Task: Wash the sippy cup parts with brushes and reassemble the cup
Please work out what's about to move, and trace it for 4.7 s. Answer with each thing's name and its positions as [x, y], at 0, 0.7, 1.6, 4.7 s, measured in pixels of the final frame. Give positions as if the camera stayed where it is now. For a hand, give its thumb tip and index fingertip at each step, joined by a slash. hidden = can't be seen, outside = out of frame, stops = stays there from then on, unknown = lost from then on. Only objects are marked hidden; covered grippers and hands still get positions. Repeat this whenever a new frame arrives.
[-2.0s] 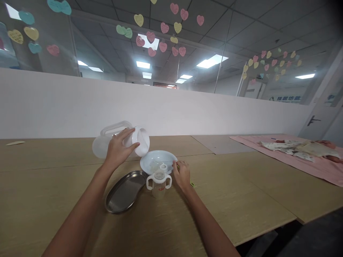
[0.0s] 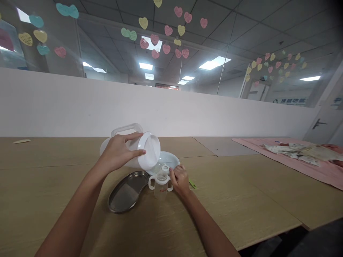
clear plastic pitcher with white lid: [132, 149] [138, 151] [141, 151] [112, 157]
yellow sponge brush with green handle: [192, 184] [192, 184] [192, 184] [182, 168]
left hand: [144, 150]/[144, 134] [148, 154]/[150, 136] [148, 156]/[151, 137] unknown
right hand: [171, 170]/[173, 180] [171, 170]/[173, 180] [171, 169]/[173, 180] [185, 175]/[184, 174]

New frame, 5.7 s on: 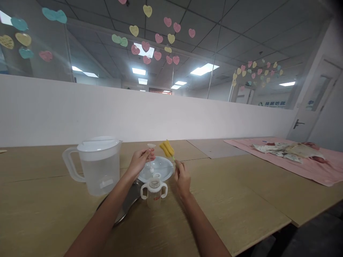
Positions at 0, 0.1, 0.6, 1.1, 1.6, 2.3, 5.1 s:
yellow sponge brush with green handle: [171, 155] [171, 155] [162, 163] [162, 166] [163, 166] [167, 161] [172, 159]
clear weighted straw: [151, 154] [150, 154] [146, 150] [145, 150] [151, 149] [149, 152] hidden
left hand: [153, 149]/[155, 151] [151, 149]/[154, 149] [146, 146]/[149, 143] [147, 145]/[150, 142] [155, 149]/[154, 146] [152, 152]/[152, 151] [150, 176]/[151, 177]
right hand: [178, 170]/[173, 162] [177, 170]/[173, 162] [174, 174]/[167, 167] [174, 176]/[167, 169] [175, 175]/[168, 169] [177, 174]/[171, 167] [179, 171]/[176, 163]

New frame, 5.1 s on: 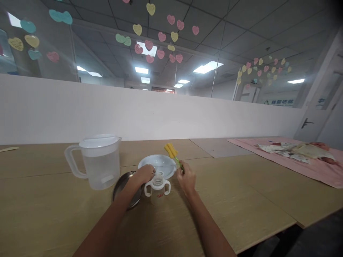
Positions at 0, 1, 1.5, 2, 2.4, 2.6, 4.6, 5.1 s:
yellow sponge brush with green handle: [175, 157] [169, 160] [169, 162] [171, 160] [170, 158] [171, 158] [169, 162] [169, 161]
clear silicone spout: hidden [152, 151] [154, 151] [130, 181] stops
clear dome cap: hidden hidden hidden hidden [151, 170] [152, 162] [120, 189] [121, 191]
left hand: [153, 173]/[155, 175] [152, 152]/[153, 146] [153, 146]/[150, 148] [132, 177]/[134, 179] [152, 170]/[153, 171] [153, 165]/[154, 164] [131, 181]/[129, 177] unknown
right hand: [182, 169]/[179, 161] [179, 172]/[174, 165] [178, 173]/[173, 167] [181, 172]/[176, 165] [180, 171]/[176, 164] [180, 171]/[175, 164] stops

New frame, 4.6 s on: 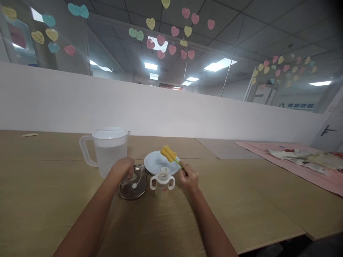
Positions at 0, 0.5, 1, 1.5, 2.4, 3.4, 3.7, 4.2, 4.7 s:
sippy cup body with two handles: [162, 184] [162, 184] [162, 184] [162, 184] [162, 184] [162, 184] [162, 184] [163, 184] [169, 173]
yellow sponge brush with green handle: [174, 158] [174, 158] [176, 157] [176, 157] [176, 159] [177, 156] [176, 157] [180, 156] [185, 148]
white screw collar ring: [165, 171] [165, 171] [163, 167] [161, 164] [166, 150] [133, 164] [134, 175] stops
right hand: [184, 169]/[179, 163] [184, 169]/[179, 163] [185, 168]/[181, 162] [185, 168]/[180, 161] [184, 169]/[180, 161] [184, 165]/[182, 163] [183, 166]/[181, 164] [188, 169]/[184, 160] [190, 164]/[189, 154]

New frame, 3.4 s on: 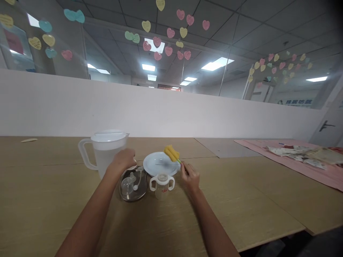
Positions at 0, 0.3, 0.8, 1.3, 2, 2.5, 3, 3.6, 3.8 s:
sippy cup body with two handles: [162, 185] [162, 185] [162, 185] [168, 174] [148, 153] [151, 157] [151, 156] [161, 155] [176, 175]
yellow sponge brush with green handle: [176, 157] [175, 158] [179, 156] [184, 148] [172, 159] [167, 164] [169, 162] [185, 161] hidden
white screw collar ring: [132, 166] [133, 177] stops
left hand: [135, 161]/[136, 156] [136, 174]/[136, 173] [166, 189]/[167, 174] [165, 177]/[171, 163] [153, 158]/[161, 149] [157, 162]/[166, 156] [153, 158]/[164, 154] [167, 160]/[165, 143] [182, 177]/[179, 156]
right hand: [183, 166]/[181, 163] [182, 166]/[180, 164] [188, 169]/[183, 161] [189, 164]/[188, 155] [185, 167]/[181, 164] [175, 169]/[173, 167] [182, 168]/[178, 168] [193, 170]/[191, 171] [186, 175]/[186, 177]

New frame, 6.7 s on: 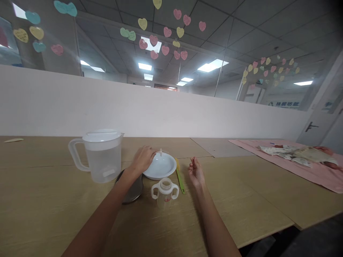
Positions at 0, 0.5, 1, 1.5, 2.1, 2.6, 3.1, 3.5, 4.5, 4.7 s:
clear weighted straw: [158, 152] [159, 154] [159, 155] [162, 158] [162, 157] [169, 161] [161, 157] [161, 157] [170, 163] [169, 160]
thin wire straw brush: [181, 156] [180, 157] [180, 157] [173, 160] [173, 160] [175, 163] [175, 159] [175, 159] [175, 165] [176, 163]
left hand: [157, 153]/[159, 154] [159, 154]/[160, 155] [159, 155]/[160, 156] [162, 158]/[164, 159] [162, 157]/[164, 158] [167, 161]/[169, 163] [160, 158]/[164, 159] [159, 157]/[163, 159] [168, 164]/[172, 166] [166, 161]/[171, 162]
right hand: [194, 159]/[193, 159] [193, 159]/[193, 159] [193, 159]/[194, 159] [181, 161]/[182, 159] [178, 162]/[178, 160] [175, 163]/[175, 162] [185, 158]/[182, 161] [181, 159]/[183, 170] [175, 161]/[176, 172] [178, 159]/[180, 169]

